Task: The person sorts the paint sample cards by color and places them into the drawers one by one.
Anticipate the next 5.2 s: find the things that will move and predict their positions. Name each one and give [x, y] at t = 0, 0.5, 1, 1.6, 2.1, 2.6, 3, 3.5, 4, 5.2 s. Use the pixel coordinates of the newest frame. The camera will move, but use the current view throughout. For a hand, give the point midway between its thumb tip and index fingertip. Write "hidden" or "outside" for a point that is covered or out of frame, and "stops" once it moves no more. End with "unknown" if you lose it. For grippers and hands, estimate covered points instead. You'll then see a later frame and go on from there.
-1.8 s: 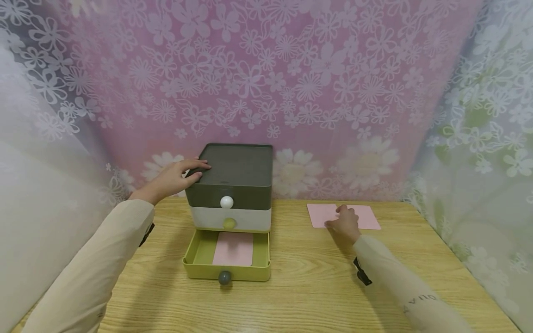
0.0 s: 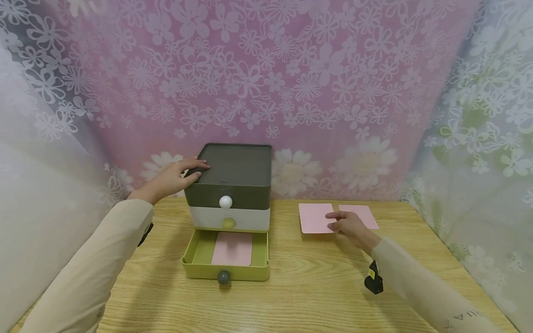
pink paint sample card: [317, 218] [298, 238] [270, 261] [236, 253] [232, 248] stops
right hand: [331, 220] [316, 239] [290, 258] [255, 251] [247, 251] [244, 251] [248, 251] [255, 244] [306, 228] [364, 219]

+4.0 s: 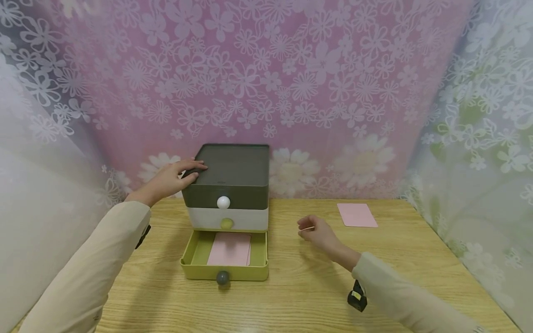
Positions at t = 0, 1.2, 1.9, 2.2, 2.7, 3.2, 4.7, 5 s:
pink paint sample card: [357, 215] [356, 215] [355, 215] [354, 216] [352, 215] [351, 217] [267, 262] [245, 257]
right hand: [304, 228] [363, 217] [362, 216] [362, 217] [359, 219] [363, 219] [284, 256] [265, 255]

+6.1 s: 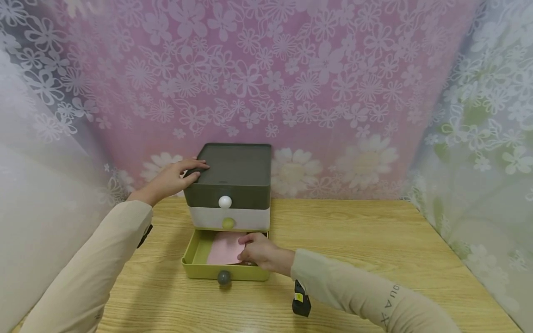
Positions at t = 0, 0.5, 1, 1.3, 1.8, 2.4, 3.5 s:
green drawer with dark knob: [227, 258] [227, 258] [227, 258] [227, 258] [227, 258] [226, 258] [232, 234]
right hand: [244, 251] [248, 250] [246, 242] [237, 250] [228, 279] [226, 279] [233, 244]

